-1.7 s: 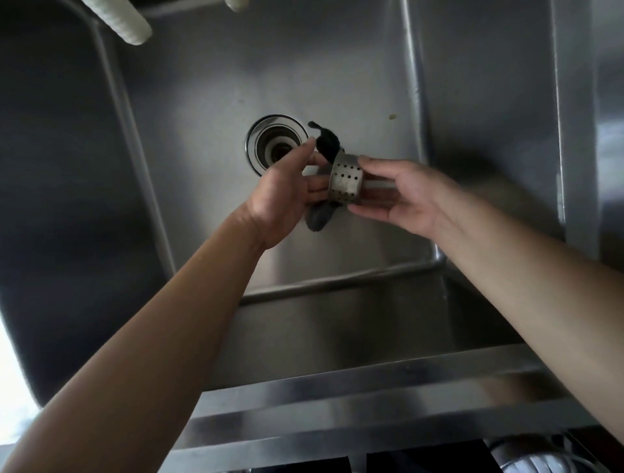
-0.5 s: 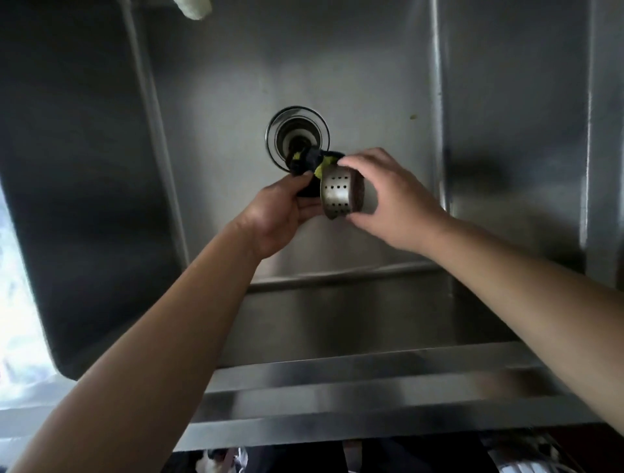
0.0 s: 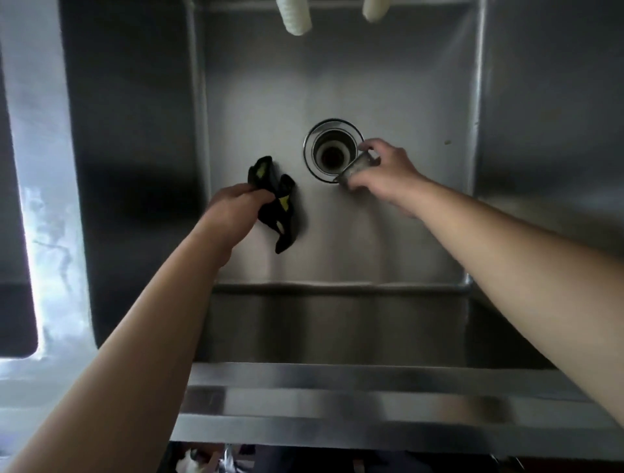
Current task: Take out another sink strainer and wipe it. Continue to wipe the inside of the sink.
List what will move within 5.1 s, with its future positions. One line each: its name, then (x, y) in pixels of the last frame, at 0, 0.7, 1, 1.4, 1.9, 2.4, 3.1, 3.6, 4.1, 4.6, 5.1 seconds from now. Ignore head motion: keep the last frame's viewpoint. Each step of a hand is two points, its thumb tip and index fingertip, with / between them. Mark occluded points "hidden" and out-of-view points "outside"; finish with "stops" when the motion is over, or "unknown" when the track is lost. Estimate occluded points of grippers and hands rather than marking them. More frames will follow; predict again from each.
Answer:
perforated metal sink strainer: (357, 169) (330, 154) stops
dark gray and green cloth: (275, 202) (283, 237) (283, 230) (355, 215) (437, 125) (395, 217) (363, 134) (359, 297) hidden hidden outside
left hand: (271, 191)/(274, 197) (282, 217)/(281, 231) (281, 211)/(284, 222) (343, 213)/(350, 212) (338, 214)/(337, 183) (299, 228)/(280, 194) (298, 225)/(286, 199) (280, 245)/(289, 212) unknown
right hand: (348, 182)/(357, 145) (334, 180)/(353, 128) (323, 177)/(331, 175) (384, 181)/(347, 223) (439, 136)/(439, 115) (408, 237)/(404, 228) (370, 152)/(362, 141) (398, 291)/(359, 286) unknown

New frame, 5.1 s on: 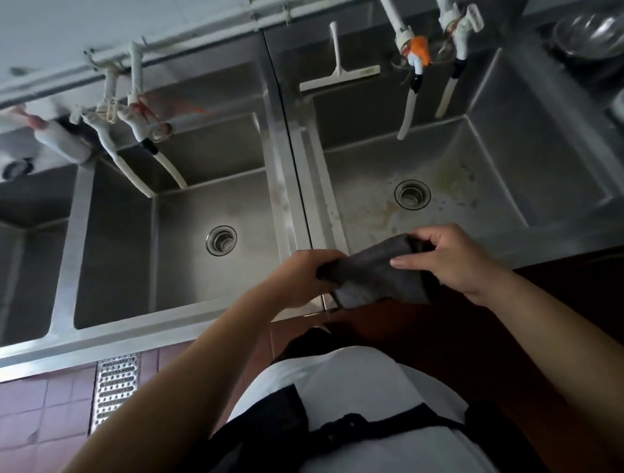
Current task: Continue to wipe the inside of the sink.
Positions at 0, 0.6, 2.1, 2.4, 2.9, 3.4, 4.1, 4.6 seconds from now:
dark gray and green cloth: (378, 272) (317, 176) (598, 210) (559, 232) (461, 255) outside (389, 207) (354, 152)
left hand: (333, 285)/(346, 262) (248, 306)/(223, 282) (409, 311)/(379, 275) (410, 317)/(378, 275) (395, 316)/(378, 274) (374, 262)/(359, 230) (319, 176)/(301, 160) (317, 178)/(301, 160)
right hand: (391, 264)/(386, 250) (321, 208)/(323, 199) (608, 231)/(592, 224) (567, 261)/(551, 254) (466, 287)/(436, 272) (623, 245)/(596, 225) (397, 192)/(390, 185) (351, 165)/(346, 153)

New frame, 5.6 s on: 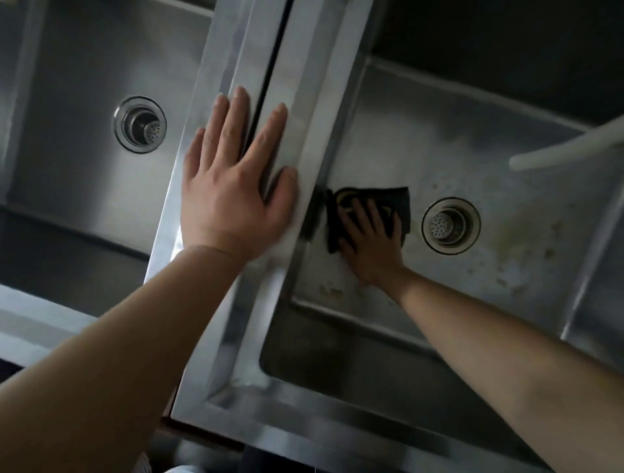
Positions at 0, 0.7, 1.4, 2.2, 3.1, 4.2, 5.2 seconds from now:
dark gray and green cloth: (368, 215) (388, 120) (359, 286) (354, 284) (489, 331) (506, 322) (571, 241)
left hand: (287, 167)/(274, 104) (288, 165)/(276, 102) (289, 327)/(276, 273) (283, 323)/(277, 267) (363, 272)/(369, 244) (369, 266)/(372, 232) (367, 267)/(370, 231)
right hand: (342, 241)/(343, 212) (351, 135)/(362, 107) (366, 320)/(341, 308) (344, 318)/(328, 296) (456, 323)/(492, 306) (496, 296)/(518, 325) (535, 225)/(571, 216)

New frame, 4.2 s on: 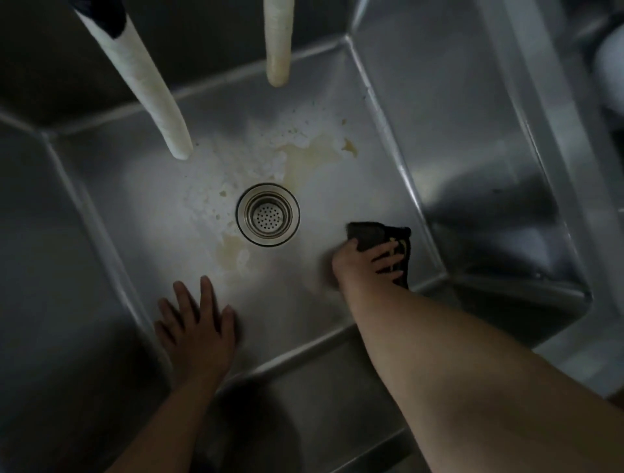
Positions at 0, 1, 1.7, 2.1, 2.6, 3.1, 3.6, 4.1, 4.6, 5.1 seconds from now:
dark gray and green cloth: (380, 251) (365, 149) (310, 180) (353, 132) (240, 181) (171, 154) (292, 286) (317, 209) (348, 198) (283, 181)
left hand: (228, 310)/(203, 279) (229, 311)/(201, 280) (229, 306)/(203, 277) (229, 305)/(202, 276) (228, 304)/(200, 275) (231, 302)/(202, 274) (203, 310)/(179, 278) (209, 305)/(183, 276) stops
right hand: (355, 237)/(392, 244) (331, 158)/(350, 129) (306, 212)/(289, 181) (327, 145)/(349, 118) (233, 212)/(219, 178) (159, 180)/(147, 144) (305, 316)/(279, 303) (294, 226)/(305, 194) (326, 204)/(348, 179) (267, 203)/(265, 168)

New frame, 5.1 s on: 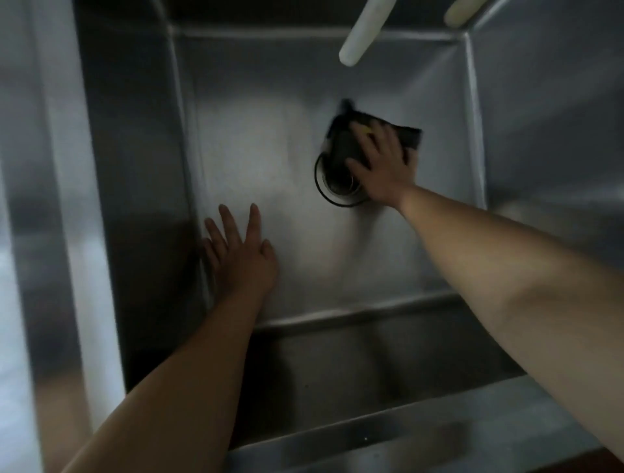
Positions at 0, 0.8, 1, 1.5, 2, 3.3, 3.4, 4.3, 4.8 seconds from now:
dark gray and green cloth: (369, 146) (248, 179) (297, 272) (345, 302) (349, 287) (427, 140) (433, 161) (493, 246) hidden
left hand: (265, 242)/(252, 204) (260, 262)/(256, 258) (262, 281)/(270, 255) (309, 301)/(314, 279) (345, 313)/(353, 294) (440, 174)/(448, 146) (438, 203)/(450, 174) (493, 249)/(497, 213) unknown
right hand: (348, 163)/(354, 130) (242, 212)/(221, 178) (299, 295)/(273, 272) (452, 311)/(443, 277) (623, 298)/outside outside outside (618, 317)/outside unknown

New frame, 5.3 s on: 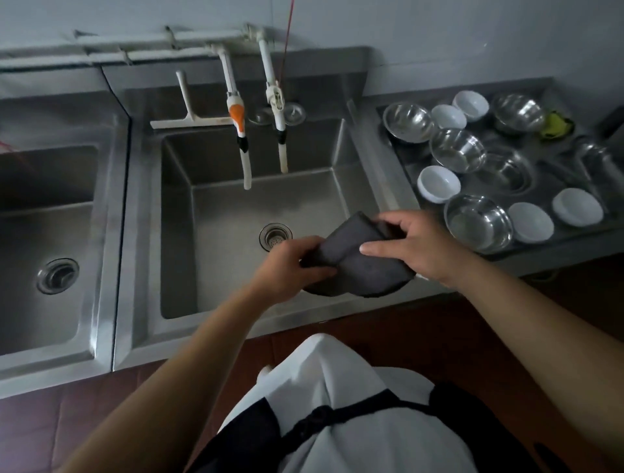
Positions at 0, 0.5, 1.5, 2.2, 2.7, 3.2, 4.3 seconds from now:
dark gray and green cloth: (359, 258) (366, 255) (363, 143) (379, 193) (380, 273) (193, 326) (388, 285)
left hand: (332, 271)/(333, 254) (329, 271)/(347, 240) (347, 203)/(343, 184) (277, 289)/(265, 276) (200, 330)/(178, 311) (158, 398)/(125, 358) (328, 296)/(323, 277)
right hand: (362, 247)/(362, 232) (390, 256)/(387, 240) (356, 150)/(362, 142) (369, 215)/(364, 194) (387, 284)/(381, 260) (203, 346)/(182, 317) (396, 296)/(388, 267)

